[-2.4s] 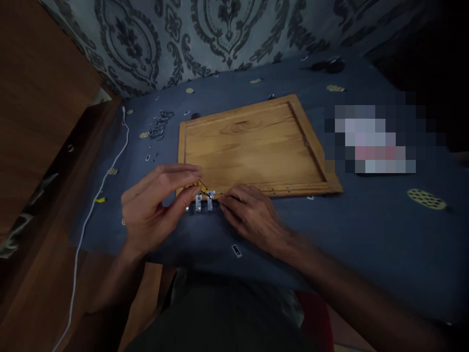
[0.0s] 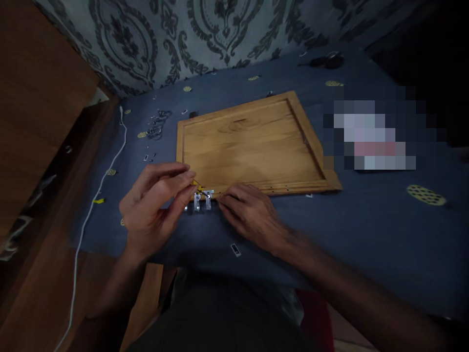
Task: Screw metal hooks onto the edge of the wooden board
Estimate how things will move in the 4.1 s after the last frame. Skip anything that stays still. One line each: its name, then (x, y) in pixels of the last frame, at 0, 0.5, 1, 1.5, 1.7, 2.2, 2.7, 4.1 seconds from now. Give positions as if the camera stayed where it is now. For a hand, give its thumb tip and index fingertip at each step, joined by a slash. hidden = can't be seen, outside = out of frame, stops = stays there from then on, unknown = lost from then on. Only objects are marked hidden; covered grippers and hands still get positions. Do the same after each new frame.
small yellow screwdriver: (198, 186) (198, 185) (192, 187) (188, 184) (188, 185) (190, 183) (195, 183) (201, 188)
left hand: (192, 183)/(200, 178) (193, 186)/(198, 177) (193, 185)/(191, 179) (192, 184)/(191, 180) (192, 183)/(193, 178) (194, 182)/(194, 178) (199, 184)/(202, 179) (197, 191)/(202, 189)

